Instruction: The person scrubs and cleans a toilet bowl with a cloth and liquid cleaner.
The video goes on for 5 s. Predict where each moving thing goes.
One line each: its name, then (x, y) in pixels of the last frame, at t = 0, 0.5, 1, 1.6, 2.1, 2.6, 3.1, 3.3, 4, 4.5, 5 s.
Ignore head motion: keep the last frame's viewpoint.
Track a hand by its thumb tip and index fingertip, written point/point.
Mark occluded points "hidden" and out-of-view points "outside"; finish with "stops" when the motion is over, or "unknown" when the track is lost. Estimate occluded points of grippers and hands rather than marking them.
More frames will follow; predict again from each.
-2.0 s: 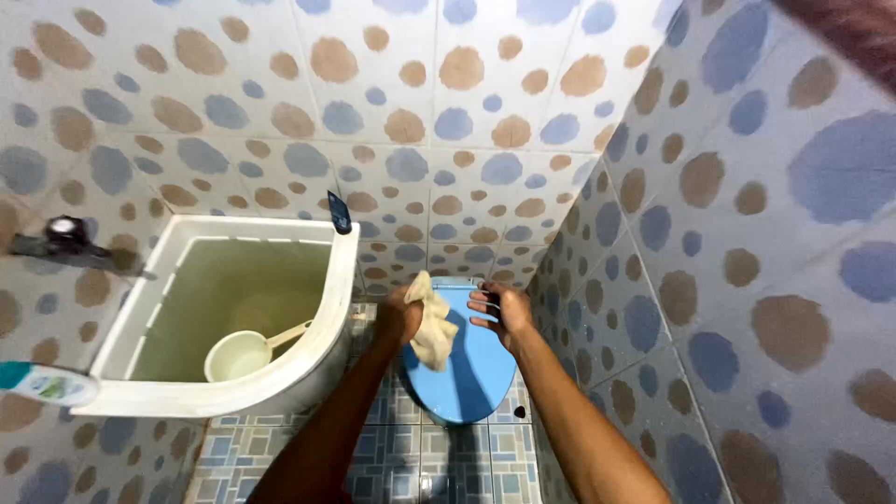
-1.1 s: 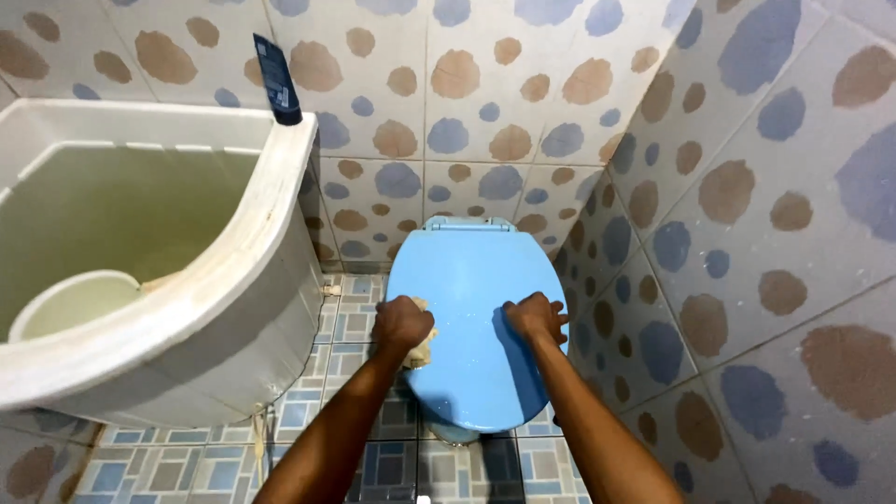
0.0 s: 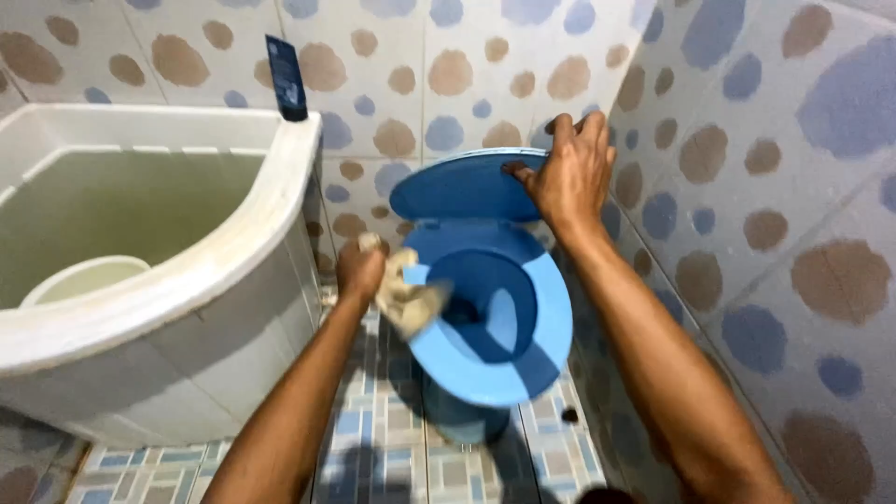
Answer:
beige cloth: (406, 297) (428, 396) (411, 288) (419, 141) (421, 228) (421, 255) (436, 243) (431, 237) (307, 277) outside outside
blue toilet lid: (473, 183) (478, 148) (475, 129) (481, 157) (469, 148) (476, 117) stops
blue toilet seat ring: (486, 311) (486, 311) (496, 264) (483, 152) (470, 141) (476, 117) stops
left hand: (383, 254)/(382, 256) (459, 384)/(454, 370) (472, 261)/(468, 247) (420, 100)/(394, 96) (424, 199)/(427, 167) (433, 209)/(424, 186) (438, 209)/(431, 174) (427, 213)/(419, 184) (300, 266)/(312, 261) (172, 468)/(156, 482) outside
right hand: (511, 181)/(550, 140) (504, 149)/(530, 89) (486, 177)/(496, 195) (486, 130)/(506, 92) (514, 133)/(530, 88) (512, 226)/(521, 187) (445, 201)/(444, 224) (429, 195)/(409, 214) (320, 276)/(319, 262) (177, 446)/(179, 468) outside

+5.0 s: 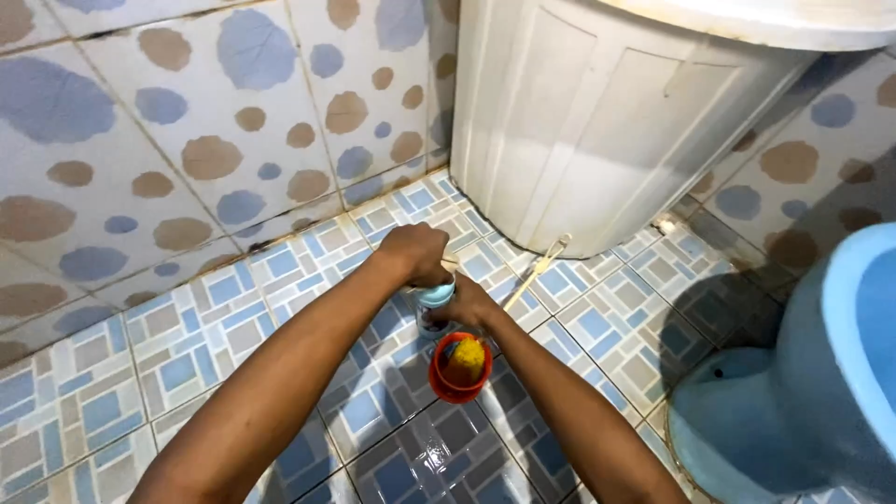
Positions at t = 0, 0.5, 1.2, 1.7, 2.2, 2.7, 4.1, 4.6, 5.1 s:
beige cloth: (447, 263) (524, 172) outside outside outside outside outside outside outside
light blue cleaner bottle with purple label: (435, 302) (568, 280) hidden outside outside outside outside outside outside
left hand: (448, 283)/(435, 253) (530, 181)/(513, 165) outside outside outside outside outside outside outside
right hand: (429, 320)/(430, 285) (487, 252)/(504, 217) outside outside outside outside outside outside outside

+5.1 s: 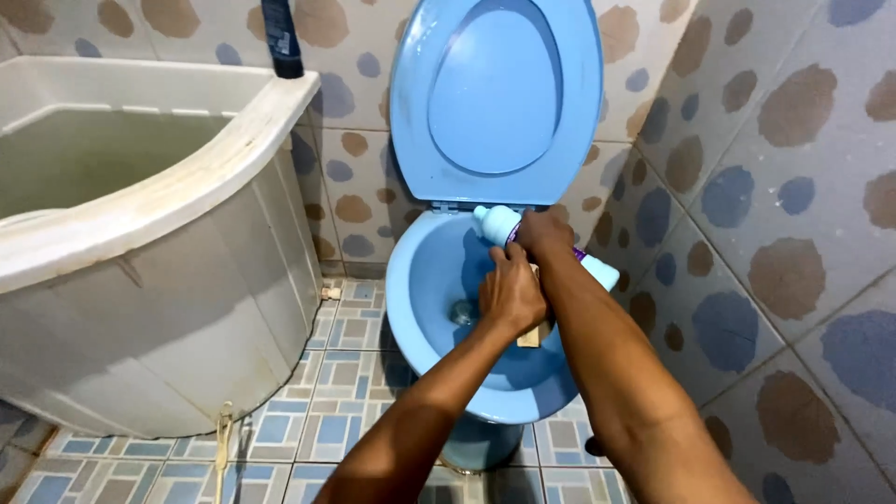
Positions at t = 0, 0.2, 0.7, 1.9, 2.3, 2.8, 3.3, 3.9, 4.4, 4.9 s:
beige cloth: (532, 332) (537, 363) (518, 296) (431, 303) (432, 304) (439, 302) (452, 303) (465, 297) (482, 271) (482, 233)
light blue cleaner bottle with purple label: (546, 246) (551, 242) (559, 250) (625, 270) (607, 268) (616, 271) (605, 276) (565, 276) (543, 272) (553, 261)
left hand: (539, 281)/(519, 255) (550, 312)/(538, 264) (535, 271)/(495, 240) (435, 273)/(419, 261) (435, 277)/(418, 263) (444, 274)/(425, 258) (459, 273)/(438, 256) (473, 267)/(454, 251) (483, 228)/(467, 220) (479, 177)/(460, 172)
right hand: (517, 236)/(528, 221) (519, 248)/(534, 219) (533, 237)/(539, 225) (587, 282)/(599, 251) (580, 293)/(570, 249) (571, 294)/(585, 256) (553, 294)/(579, 262) (527, 284)/(562, 262) (495, 256)/(532, 243) (503, 219)/(556, 226)

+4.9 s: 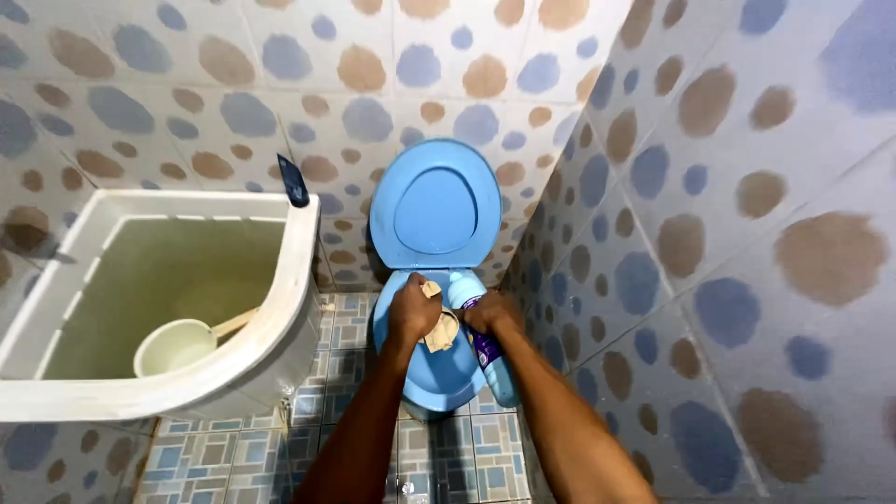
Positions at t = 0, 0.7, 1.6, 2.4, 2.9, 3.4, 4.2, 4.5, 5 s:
beige cloth: (440, 326) (438, 306) (434, 289) (436, 296) (440, 296) (461, 297) (654, 405) outside outside
light blue cleaner bottle with purple label: (483, 336) (470, 335) (495, 307) (506, 303) (483, 299) (493, 281) (698, 381) outside outside
left hand: (437, 292)/(426, 285) (436, 267)/(421, 261) (428, 248)/(416, 241) (434, 254)/(419, 248) (437, 255)/(427, 246) (489, 242)/(453, 260) (762, 404)/(706, 329) outside unknown
right hand: (452, 314)/(487, 308) (444, 296)/(452, 297) (469, 283)/(482, 290) (481, 285)/(495, 287) (458, 276)/(473, 280) (476, 273)/(499, 249) (690, 392)/(721, 340) outside outside

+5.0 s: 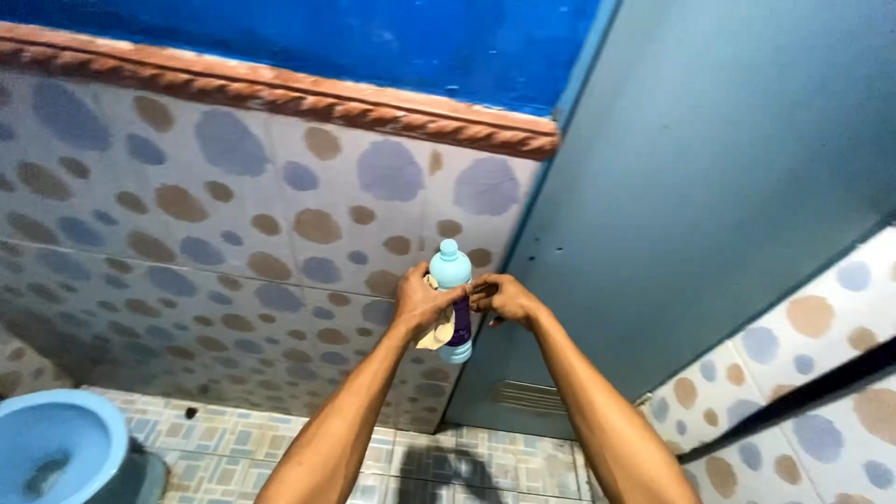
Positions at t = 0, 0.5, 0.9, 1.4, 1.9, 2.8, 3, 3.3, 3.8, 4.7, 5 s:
beige cloth: (437, 326) (480, 329) (487, 328) (493, 329) (511, 334) (648, 272) (669, 258) (697, 228) (737, 211) (845, 266) outside
light blue cleaner bottle with purple label: (452, 301) (490, 296) (494, 292) (503, 294) (528, 301) (668, 259) (688, 248) (721, 222) (765, 207) (882, 282) outside
light blue door: (672, 210) (664, 213) (646, 225) (673, 220) (738, 206) outside outside outside outside hidden hidden
left hand: (467, 289)/(439, 273) (509, 296)/(477, 275) (511, 296)/(481, 270) (519, 297)/(489, 276) (546, 296)/(514, 268) (700, 245)/(661, 226) (719, 236)/(684, 216) (754, 208)/(723, 197) (788, 198)/(774, 189) outside outside
right hand: (475, 304)/(469, 292) (506, 290)/(507, 292) (507, 283)/(514, 284) (522, 298)/(527, 300) (521, 334)/(528, 332) (667, 266)/(667, 243) (688, 256)/(693, 235) (718, 230)/(723, 217) (762, 207)/(772, 195) (873, 287)/outside outside

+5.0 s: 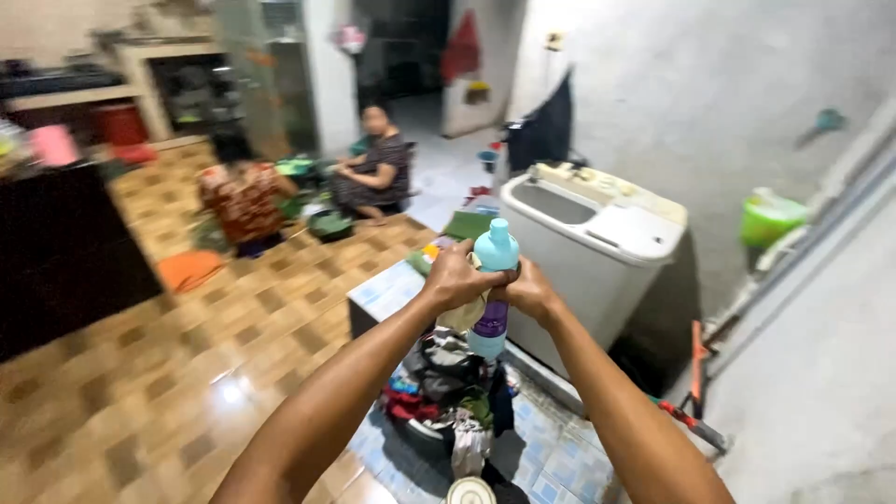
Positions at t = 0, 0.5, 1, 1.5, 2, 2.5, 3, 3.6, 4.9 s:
beige cloth: (461, 311) (499, 277) (518, 262) (584, 276) (571, 299) (581, 309) (604, 343) (615, 350) (614, 339)
light blue cleaner bottle with purple label: (493, 288) (534, 271) (567, 265) (617, 252) (639, 270) (651, 288) (662, 305) (676, 314) (689, 326)
left hand: (511, 278)/(486, 253) (544, 259)/(536, 231) (560, 253)/(558, 247) (588, 276)/(593, 248) (610, 294)/(632, 260) (631, 304)/(657, 283) (671, 319)/(677, 306) (685, 333)/(690, 319) (671, 346)/(702, 326)
right hand: (490, 296)/(489, 264) (527, 272)/(535, 250) (560, 259)/(574, 254) (600, 244)/(630, 252) (625, 251)/(661, 264) (630, 268)/(675, 278) (594, 268)/(621, 305) (608, 293)/(642, 299) (670, 293)/(729, 316)

